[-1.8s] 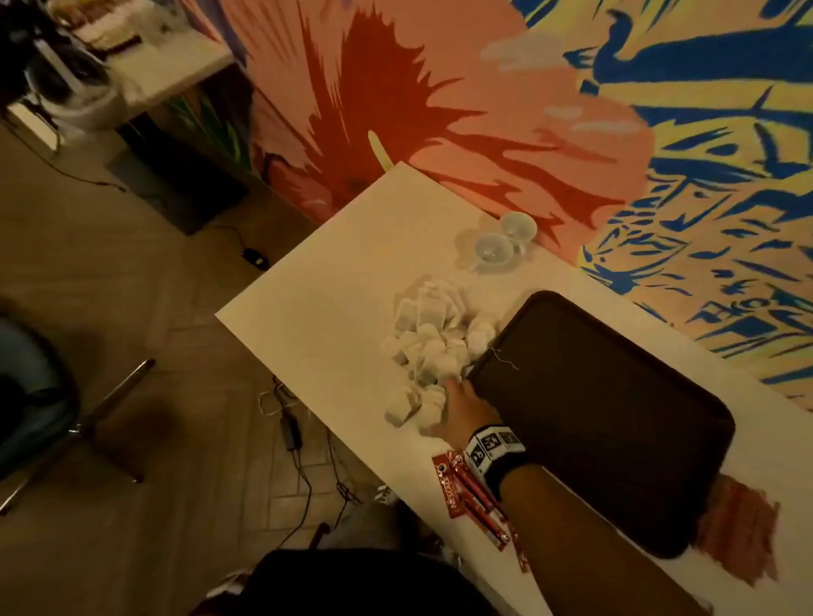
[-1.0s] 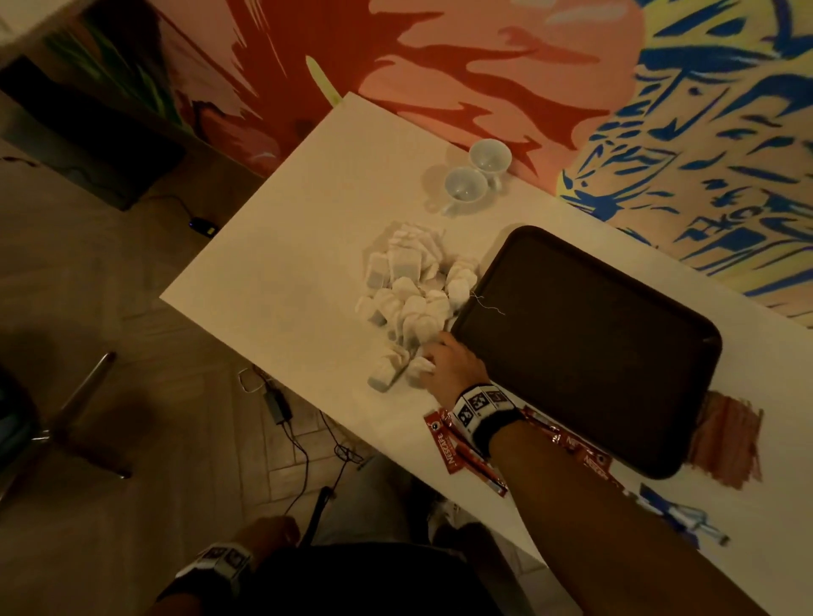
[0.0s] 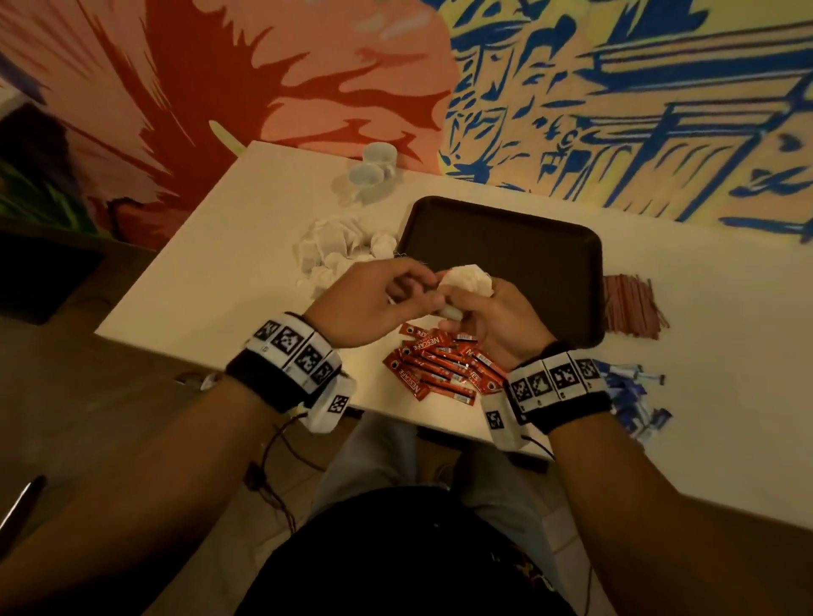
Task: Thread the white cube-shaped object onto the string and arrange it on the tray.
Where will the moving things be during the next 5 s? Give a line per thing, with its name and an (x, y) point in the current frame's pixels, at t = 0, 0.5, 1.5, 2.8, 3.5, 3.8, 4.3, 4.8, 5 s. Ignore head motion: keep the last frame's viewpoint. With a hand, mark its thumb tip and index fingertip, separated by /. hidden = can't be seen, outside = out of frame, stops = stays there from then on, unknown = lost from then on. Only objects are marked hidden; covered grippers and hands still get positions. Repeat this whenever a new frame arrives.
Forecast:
white tea bag: (414, 285) (411, 312) hidden hidden hidden hidden hidden hidden hidden
white tea bag: (464, 285) (457, 271) (438, 253) (442, 203) (436, 190) (438, 196) stops
white tea bag: hidden (493, 282) (534, 275) (494, 237) (514, 213) (509, 212) (499, 217) stops
left hand: (440, 298)/(436, 283) (455, 304)/(436, 295) (437, 269)/(445, 260) (438, 183)/(439, 183) (440, 172)/(438, 173) (441, 181)/(440, 181) (437, 179)/(444, 177) (460, 151)/(461, 141) (478, 158)/(481, 156)
right hand: (445, 286)/(433, 278) (471, 261)/(456, 274) (540, 220)/(511, 253) (468, 236)/(465, 228) (504, 202)/(491, 203) (502, 200)/(487, 200) (494, 209)/(482, 205) (505, 200)/(487, 197) (503, 206)/(489, 211)

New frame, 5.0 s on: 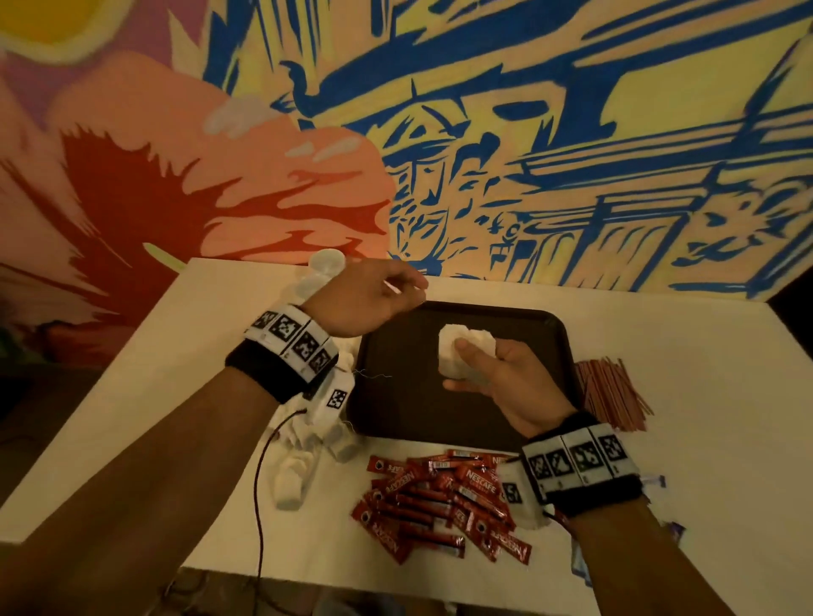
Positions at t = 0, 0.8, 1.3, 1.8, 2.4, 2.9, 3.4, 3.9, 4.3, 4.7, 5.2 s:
white tea bag: (457, 349) (422, 402) (418, 375) (383, 286) (397, 303) stops
white tea bag: hidden (502, 421) (474, 374) (476, 341) (489, 309) (465, 294) (446, 305) (434, 299) (439, 340) (434, 402) (443, 442)
left hand: (423, 292)/(427, 286) (410, 390)/(416, 377) (405, 357)/(412, 346) (371, 271)/(376, 268) (389, 296)/(394, 294) (386, 285)/(393, 285) (382, 265)/(380, 265) (426, 265)/(428, 272) (440, 332)/(441, 321) (430, 394)/(435, 382) (430, 416)/(440, 412)
right hand: (459, 340)/(444, 343) (477, 392)/(454, 387) (426, 382)/(433, 390) (458, 333)/(444, 327) (480, 299)/(467, 299) (457, 278)/(442, 282) (445, 296)/(428, 295) (439, 293)/(428, 296) (438, 354)/(433, 351) (435, 411)/(427, 416) (446, 440)/(439, 446)

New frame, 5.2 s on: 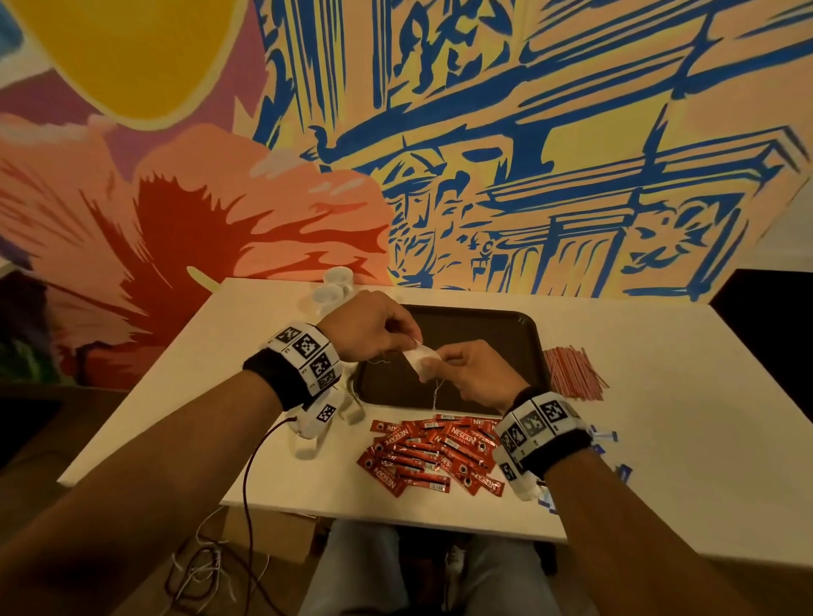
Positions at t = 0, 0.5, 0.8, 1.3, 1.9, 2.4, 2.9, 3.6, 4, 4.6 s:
white tea bag: (422, 362) (378, 293) (383, 296) (388, 306) stops
white tea bag: hidden (470, 357) (462, 340) (447, 328) (443, 315) (439, 333) (408, 321) (413, 352) hidden hidden
left hand: (412, 342)/(419, 340) (368, 281)/(372, 282) (377, 285)/(378, 285) (380, 298)/(388, 301) (389, 276)/(391, 270) (424, 315)/(430, 308) (401, 323)/(404, 311) (403, 337)/(412, 336) unknown
right hand: (423, 357)/(420, 366) (456, 346)/(450, 332) (452, 334)/(441, 325) (434, 317)/(431, 311) (437, 273)/(427, 294) (437, 268)/(408, 298) (411, 323)/(404, 322) (454, 391)/(447, 388) unknown

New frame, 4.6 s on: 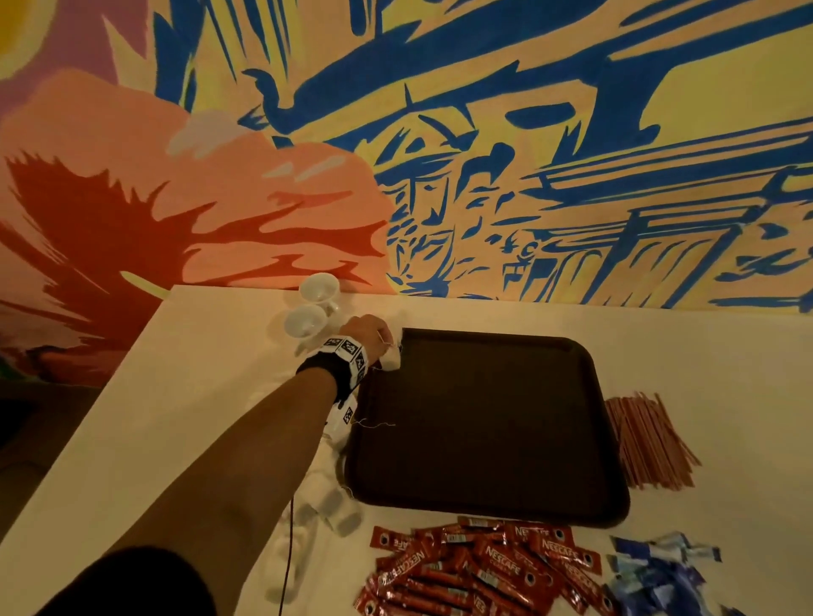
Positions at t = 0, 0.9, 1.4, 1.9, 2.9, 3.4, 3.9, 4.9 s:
bunch of white tea bags: hidden hidden (275, 480) hidden hidden outside outside (539, 567)

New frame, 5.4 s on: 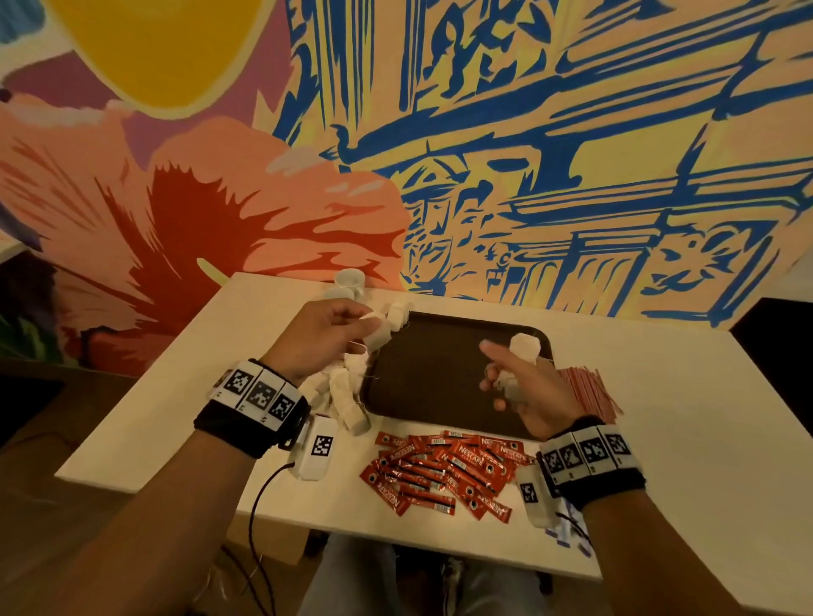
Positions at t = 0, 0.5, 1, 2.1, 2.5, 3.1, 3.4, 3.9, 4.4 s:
bunch of white tea bags: (521, 359) (459, 345) (454, 306) (445, 323) (429, 311) (413, 312) (415, 311) (415, 305) (432, 302)
white tea bag: (375, 331) (422, 340) (422, 304) (391, 320) (392, 319) (392, 324) (392, 323) stops
left hand: (376, 321)/(376, 318) (416, 330)/(418, 322) (410, 293)/(415, 290) (386, 312)/(392, 316) (385, 306)/(386, 304) (383, 315)/(378, 314) (383, 314)/(381, 315) (384, 313)/(379, 313) (401, 278)/(401, 276)
right hand: (481, 342)/(486, 357) (419, 355)/(423, 361) (422, 313)/(424, 316) (424, 331)/(426, 338) (419, 319)/(414, 319) (405, 319)/(409, 326) (408, 313)/(407, 324) (408, 304)/(412, 312) (424, 284)/(411, 287)

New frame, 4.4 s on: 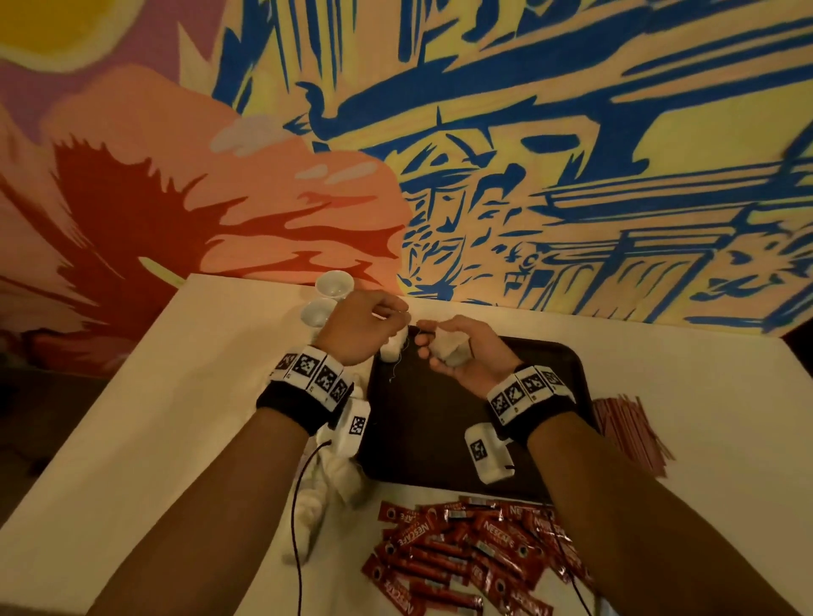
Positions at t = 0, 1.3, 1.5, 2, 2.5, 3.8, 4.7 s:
bunch of white tea bags: (450, 347) (520, 456) (500, 505) (506, 475) (503, 471) (472, 405) (465, 397)
white tea bag: hidden (445, 513) (446, 537) (448, 478) (452, 473) (386, 366) (391, 353)
left hand: (407, 314)/(406, 309) (436, 520)/(440, 504) (435, 522)/(449, 533) (423, 486)/(435, 464) (429, 473)/(433, 462) (380, 354)/(386, 354) (390, 325)/(393, 322)
right hand: (438, 322)/(420, 324) (506, 421)/(472, 446) (478, 458)/(456, 490) (458, 494)/(449, 464) (457, 485)/(454, 462) (460, 396)/(446, 396) (454, 384)/(440, 387)

